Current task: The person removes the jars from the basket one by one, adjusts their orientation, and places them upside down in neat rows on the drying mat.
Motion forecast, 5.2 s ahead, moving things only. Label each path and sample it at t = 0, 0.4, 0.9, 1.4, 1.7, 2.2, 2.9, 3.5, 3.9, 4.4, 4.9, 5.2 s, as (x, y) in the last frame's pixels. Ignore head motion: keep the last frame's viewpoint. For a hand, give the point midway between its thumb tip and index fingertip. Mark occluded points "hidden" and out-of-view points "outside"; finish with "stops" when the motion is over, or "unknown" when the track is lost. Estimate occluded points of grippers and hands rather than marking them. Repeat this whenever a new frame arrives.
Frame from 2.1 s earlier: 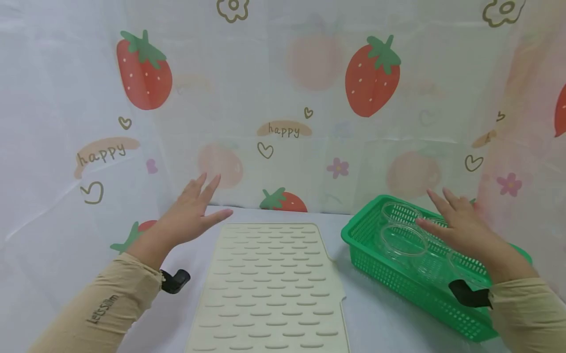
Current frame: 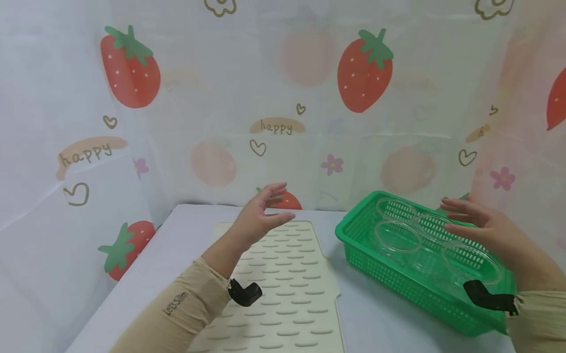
clear plastic jar: (463, 276) (463, 276) (463, 276) (463, 276) (463, 276) (463, 276) (463, 276) (460, 276) (461, 273) (466, 266) (471, 258) (470, 254)
left hand: (287, 198) (317, 202) (353, 211) (380, 225) (384, 228) (383, 230) (382, 234) (384, 237) (386, 239) (382, 237) stops
right hand: (427, 211) (447, 219) (461, 225) (459, 237) (458, 244) (459, 256) (452, 258) (448, 257) (450, 254) (459, 247) (471, 238) (474, 231)

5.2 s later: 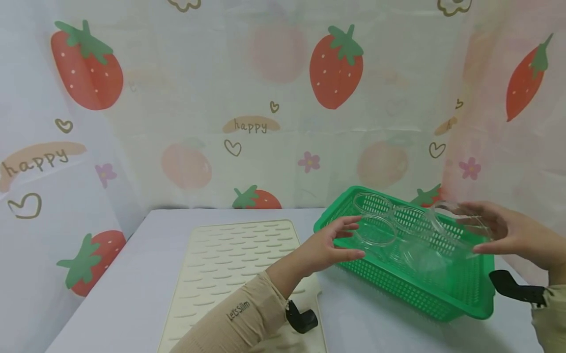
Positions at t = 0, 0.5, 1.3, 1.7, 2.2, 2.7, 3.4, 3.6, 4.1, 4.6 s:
clear plastic jar: (440, 244) (413, 229) (345, 217) (323, 214) (312, 213) (305, 214) (295, 217) (292, 218) (289, 229) (288, 233)
left hand: (354, 231) (343, 225) (298, 214) (289, 213) (279, 208) (273, 208) (265, 212) (265, 214) (268, 220) (269, 222)
right hand: (445, 221) (424, 212) (364, 204) (348, 206) (338, 208) (337, 206) (296, 212) (290, 218) (287, 227) (289, 228)

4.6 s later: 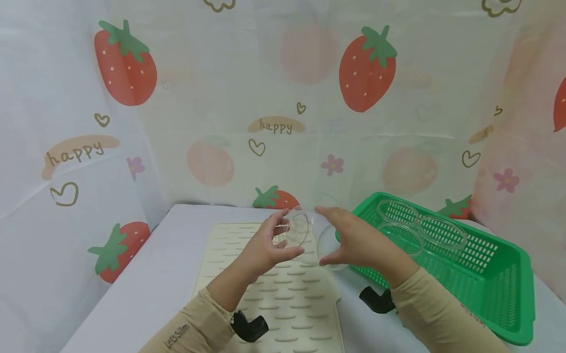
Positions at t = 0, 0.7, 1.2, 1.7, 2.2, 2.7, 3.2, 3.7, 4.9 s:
clear plastic jar: (312, 236) (307, 240) (297, 240) (282, 232) (261, 222) (247, 218) (242, 223) (240, 224) (234, 229)
left hand: (293, 224) (287, 224) (278, 223) (259, 219) (236, 212) (232, 215) stops
right hand: (312, 231) (310, 230) (301, 232) (287, 225) (265, 216) (249, 215) (243, 217) (242, 221) (257, 203)

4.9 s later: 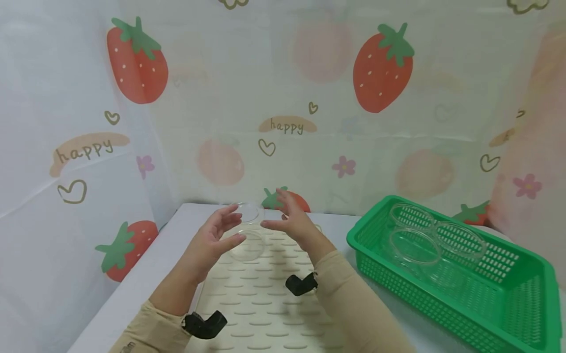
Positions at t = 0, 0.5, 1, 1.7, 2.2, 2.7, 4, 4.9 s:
left hand: (241, 218) (248, 214) (259, 210) (287, 208) (300, 217) (303, 222) (303, 227) (305, 229)
right hand: (267, 204) (283, 198) (318, 192) (376, 195) (407, 203) (414, 217) (409, 233) (396, 234)

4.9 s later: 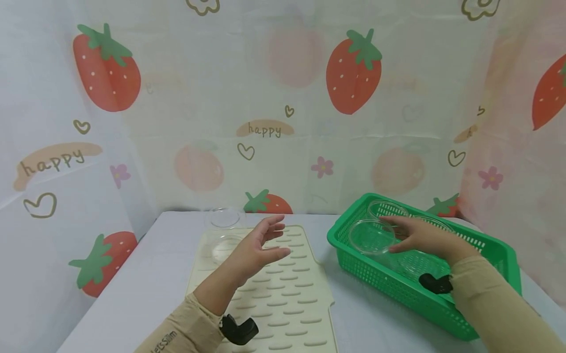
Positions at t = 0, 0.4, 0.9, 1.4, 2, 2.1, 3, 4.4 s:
clear plastic jar: (377, 248) (373, 247) (368, 244) (366, 244) (366, 244) (365, 242) (364, 231) (364, 208)
right hand: (372, 229) (367, 228) (360, 227) (360, 226) (358, 226) (358, 225) (362, 217) (369, 198)

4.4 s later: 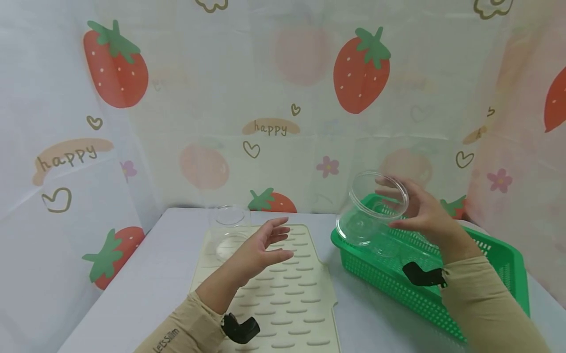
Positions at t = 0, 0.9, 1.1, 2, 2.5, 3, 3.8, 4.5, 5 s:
clear plastic jar: (369, 210) (333, 216) (322, 216) (306, 221) (304, 221) (302, 220) (302, 226) (305, 236) (304, 241)
left hand: (287, 231) (285, 229) (285, 229) (283, 227) (280, 226) (274, 223) (271, 223) (277, 227) (280, 231)
right hand: (374, 199) (347, 202) (339, 204) (326, 210) (326, 212) (324, 213) (328, 210) (317, 208) (304, 226)

